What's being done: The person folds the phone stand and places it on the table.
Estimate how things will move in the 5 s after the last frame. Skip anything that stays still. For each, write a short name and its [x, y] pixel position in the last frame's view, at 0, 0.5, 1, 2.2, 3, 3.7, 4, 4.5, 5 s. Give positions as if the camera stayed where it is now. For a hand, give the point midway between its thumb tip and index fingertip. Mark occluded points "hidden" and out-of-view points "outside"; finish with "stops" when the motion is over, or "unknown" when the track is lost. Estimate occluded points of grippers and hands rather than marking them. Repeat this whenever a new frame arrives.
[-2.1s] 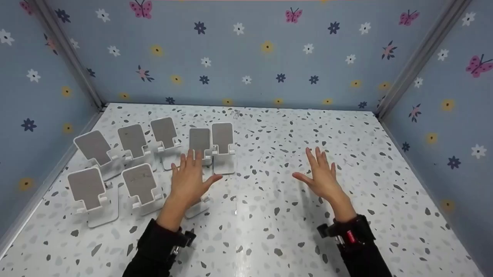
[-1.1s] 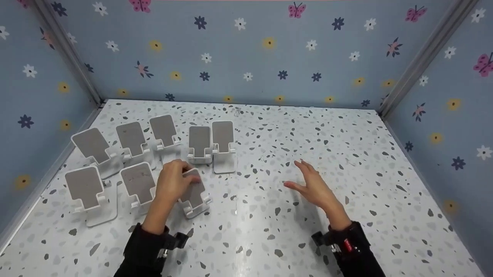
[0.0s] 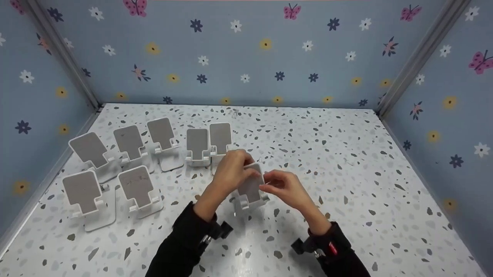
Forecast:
white folding phone stand: [250, 189] [261, 188] [278, 172] [288, 166] [287, 167] [290, 174] [291, 174] [283, 170] [278, 168]
left hand: [251, 168] [262, 166] [254, 147] [274, 177] [272, 176] [279, 180] [279, 181] [272, 177] [268, 175]
right hand: [254, 180] [259, 181] [277, 167] [287, 160] [285, 163] [294, 160] [296, 159] [293, 152] [289, 149]

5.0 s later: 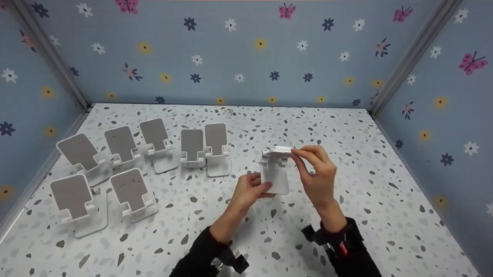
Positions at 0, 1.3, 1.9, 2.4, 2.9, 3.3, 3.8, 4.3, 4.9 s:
left hand: [265, 176] [258, 175] [255, 174] [258, 173] [259, 172] [260, 172] [260, 167] [258, 168] [257, 169]
right hand: [287, 150] [279, 170] [271, 181] [284, 170] [280, 164] [277, 166] stops

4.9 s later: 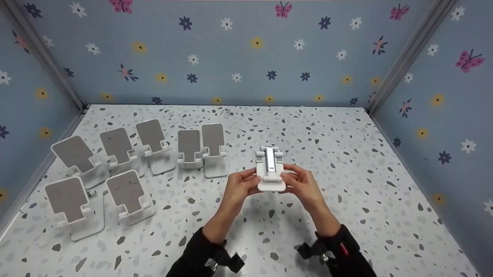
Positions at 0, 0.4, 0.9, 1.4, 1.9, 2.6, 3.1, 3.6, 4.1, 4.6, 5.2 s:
white folding phone stand: [270, 168] [265, 165] [259, 158] [253, 159] stops
white folding phone stand: [214, 150] [214, 150] [214, 150] [214, 150] [214, 150] [216, 150] [223, 150] [235, 149] [250, 149] [256, 158] [257, 160]
left hand: [254, 169] [249, 166] [225, 154] [197, 129] [197, 127] [200, 130] [209, 130] [221, 127] [235, 127] [242, 136] [246, 143]
right hand: [274, 167] [270, 163] [262, 155] [257, 155] [255, 155] [253, 155] [255, 158] [254, 153] [248, 159] [254, 171] [255, 174]

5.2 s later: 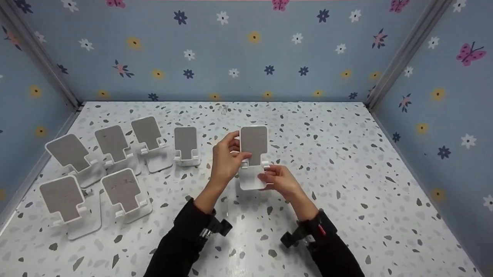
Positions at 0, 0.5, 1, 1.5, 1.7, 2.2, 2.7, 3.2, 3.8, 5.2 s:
white folding phone stand: [253, 157] [251, 157] [251, 157] [252, 158] [253, 159] [254, 162] [257, 164] [263, 164] [268, 162] [272, 157]
left hand: [242, 140] [239, 137] [238, 135] [242, 125] [242, 129] [241, 133] [242, 141] [251, 150] [254, 164] [255, 154]
right hand: [253, 171] [252, 172] [253, 172] [254, 170] [255, 170] [256, 171] [258, 170] [263, 165] [268, 164] [274, 154]

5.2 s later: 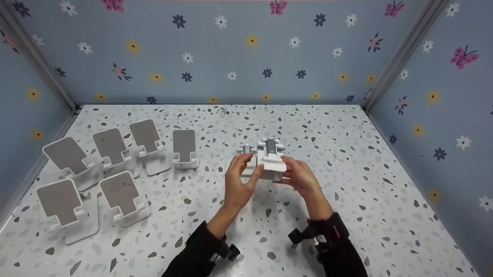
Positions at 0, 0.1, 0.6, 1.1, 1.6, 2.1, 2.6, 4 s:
white folding phone stand: [185, 148] [185, 148] [185, 148] [185, 148] [185, 148] [185, 148] [185, 148] [225, 146]
left hand: [254, 156] [251, 155] [251, 160] [249, 163] [213, 154] [175, 137] [172, 139] [213, 138]

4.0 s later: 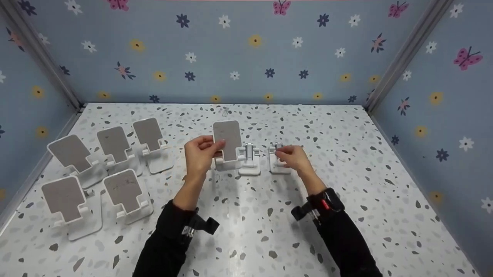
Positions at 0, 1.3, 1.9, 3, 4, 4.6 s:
white folding phone stand: [228, 145] [253, 157] [252, 157] [250, 161] [257, 161] [261, 158]
left hand: [216, 137] [243, 156] [240, 154] [237, 143] [246, 147] [249, 158]
right hand: [271, 149] [252, 169] [252, 169] [250, 170] [254, 167] [260, 163]

